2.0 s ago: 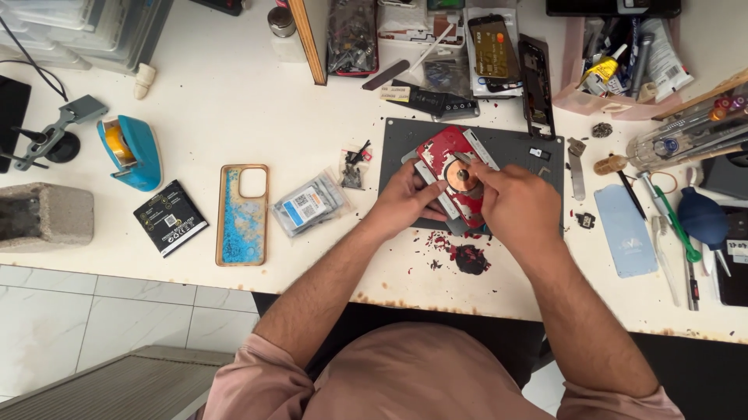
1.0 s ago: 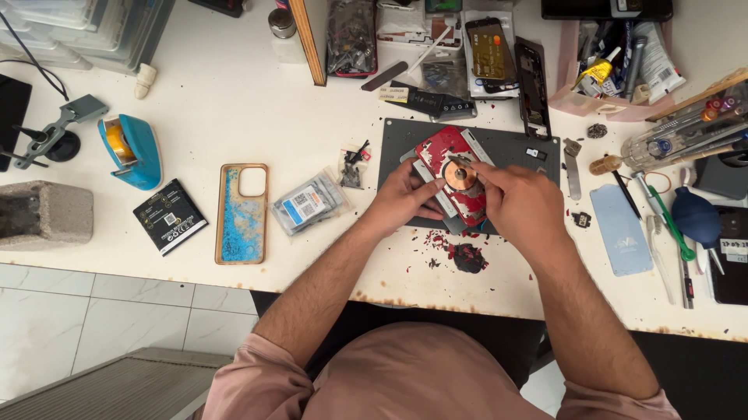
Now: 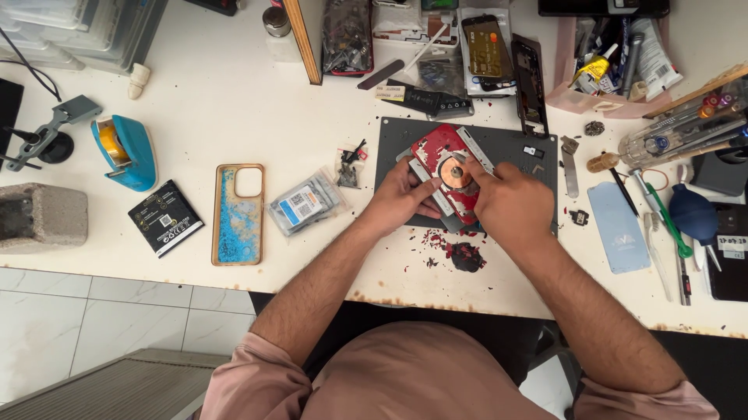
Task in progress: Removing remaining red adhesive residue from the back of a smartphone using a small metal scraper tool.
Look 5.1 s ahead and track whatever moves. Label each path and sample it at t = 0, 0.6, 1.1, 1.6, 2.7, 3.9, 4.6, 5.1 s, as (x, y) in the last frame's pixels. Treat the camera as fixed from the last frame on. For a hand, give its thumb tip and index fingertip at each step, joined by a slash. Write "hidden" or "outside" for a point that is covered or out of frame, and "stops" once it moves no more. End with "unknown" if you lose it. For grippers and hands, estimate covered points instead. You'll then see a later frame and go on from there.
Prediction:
small metal scraper: (466, 162) (467, 162) (469, 157) (468, 161) (471, 159) (479, 160) (592, 242) (595, 268)
white toothbrush: (657, 255) (657, 255) (657, 255) (657, 255) (657, 255) (657, 255) (657, 255) (653, 238)
left hand: (438, 181)/(433, 168) (439, 181)/(434, 166) (438, 180)/(432, 166) (438, 177)/(433, 164) (437, 176)/(434, 165) (411, 162)/(415, 153) (399, 158)/(398, 152) (395, 158)/(400, 156)
right hand: (490, 182)/(471, 168) (485, 175)/(472, 165) (491, 172)/(476, 157) (487, 175)/(475, 162) (487, 171)/(478, 157) (483, 168)/(480, 156) (584, 255)/(583, 243) (649, 252)/(660, 246)

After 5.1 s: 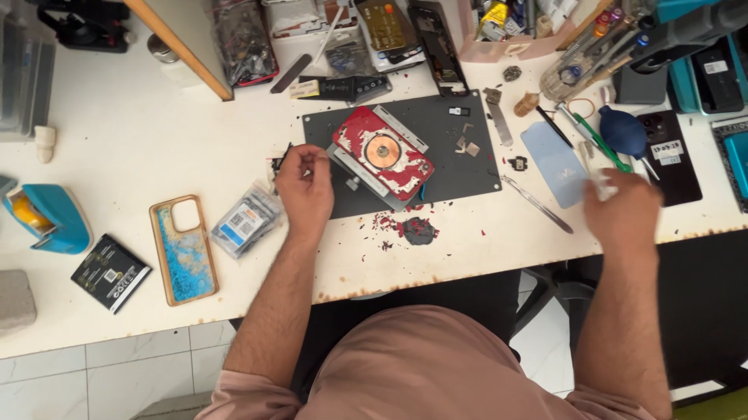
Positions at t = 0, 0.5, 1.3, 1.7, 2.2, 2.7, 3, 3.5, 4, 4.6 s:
white toothbrush: (590, 167) (581, 150) (381, 159) (381, 153) (384, 154) (373, 162) (371, 142) (395, 171) (410, 188) (412, 186)
left hand: (318, 157)/(323, 153) (324, 159)/(328, 154) (317, 155)/(321, 154) (316, 154)/(320, 154) (317, 155)/(321, 154) (299, 152)/(306, 147) (297, 152)/(306, 147) (299, 151)/(306, 148) (301, 151)/(308, 149) (303, 157)/(312, 150)
right hand: (592, 182)/(601, 173) (585, 162)/(583, 152) (398, 164)/(390, 160) (401, 163)/(386, 151) (402, 164)/(394, 151) (392, 168)/(379, 157) (390, 150)/(377, 136) (416, 174)/(400, 165) (435, 189)/(417, 180) (437, 190)/(417, 178)

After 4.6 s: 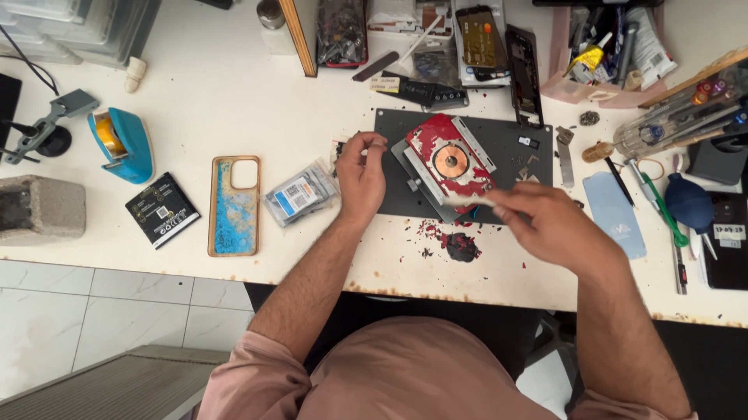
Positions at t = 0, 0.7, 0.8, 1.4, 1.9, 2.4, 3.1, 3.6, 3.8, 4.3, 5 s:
white toothbrush: (482, 201) (455, 164) (466, 149) (474, 128) (481, 187) (477, 191) (486, 181) (483, 193) (477, 197) (489, 206) (558, 214)
left hand: (376, 146)/(385, 142) (378, 142)/(387, 144) (379, 142)/(388, 143) (381, 142)/(389, 144) (380, 141)/(387, 143) (379, 143)/(387, 144) (383, 144)/(390, 145) (383, 144)/(389, 146) (382, 143)/(388, 145) (393, 146)/(398, 144) (417, 163)/(408, 163)
right hand: (500, 212)/(481, 195) (465, 174)/(457, 160) (473, 167)/(468, 153) (483, 140)/(477, 127) (491, 200)/(482, 186) (489, 201)/(475, 183) (497, 192)/(485, 177) (493, 201)/(481, 187) (489, 207)/(473, 191) (499, 218)/(490, 202) (557, 224)/(554, 211)

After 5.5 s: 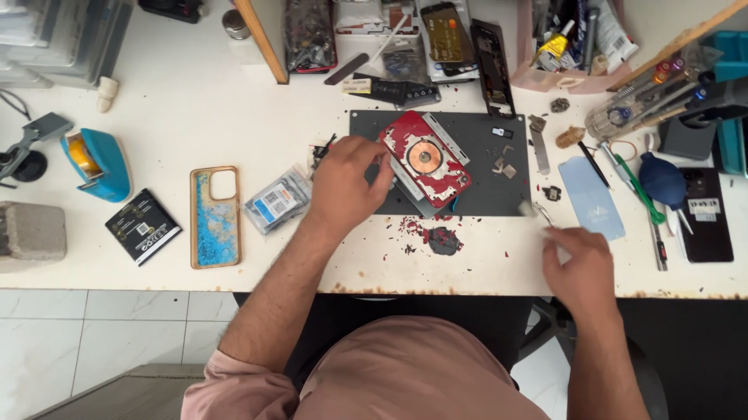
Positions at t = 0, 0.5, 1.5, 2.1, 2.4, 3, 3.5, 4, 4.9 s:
small metal scraper: (548, 219) (548, 219) (568, 227) (529, 188) (504, 163) (448, 151) (453, 152) (451, 153) (463, 121)
white toothbrush: (552, 236) (550, 252) stops
left hand: (386, 156)/(386, 155) (489, 196)/(507, 138) (366, 156)/(359, 161) (411, 171)/(395, 154) (409, 170)/(397, 148) (413, 171)/(397, 151) (409, 170)/(386, 150) (411, 170)/(389, 143) (404, 155)/(402, 147)
right hand: (552, 244)/(543, 231) (518, 261)/(545, 168) (585, 250)/(581, 235) (586, 232)/(588, 216) (516, 180)/(504, 167) (461, 165)/(451, 150) (470, 161)/(462, 149) (470, 170)/(455, 154) (482, 129)/(472, 152)

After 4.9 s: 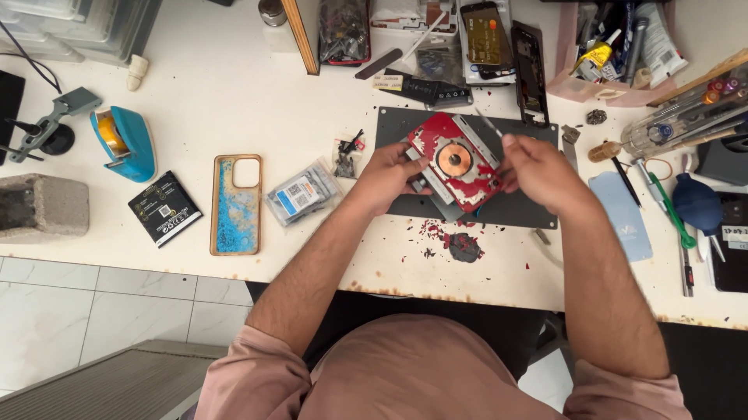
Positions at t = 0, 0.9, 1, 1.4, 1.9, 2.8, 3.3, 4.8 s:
small metal scraper: (494, 128) (502, 115) (507, 126) (482, 176) (452, 192) (443, 186) (448, 189) (442, 181)
left hand: (430, 158)/(428, 149) (448, 186)/(439, 178) (444, 190)/(436, 180) (444, 191)/(438, 181) (437, 194)/(438, 189) (432, 184)/(444, 191) stops
right hand: (512, 138)/(499, 160) (510, 126)/(512, 141) (507, 139)/(511, 147) (488, 186)/(486, 177) (465, 205)/(456, 193) (463, 211)/(447, 188) (464, 212)/(446, 187) (465, 206)/(448, 182)

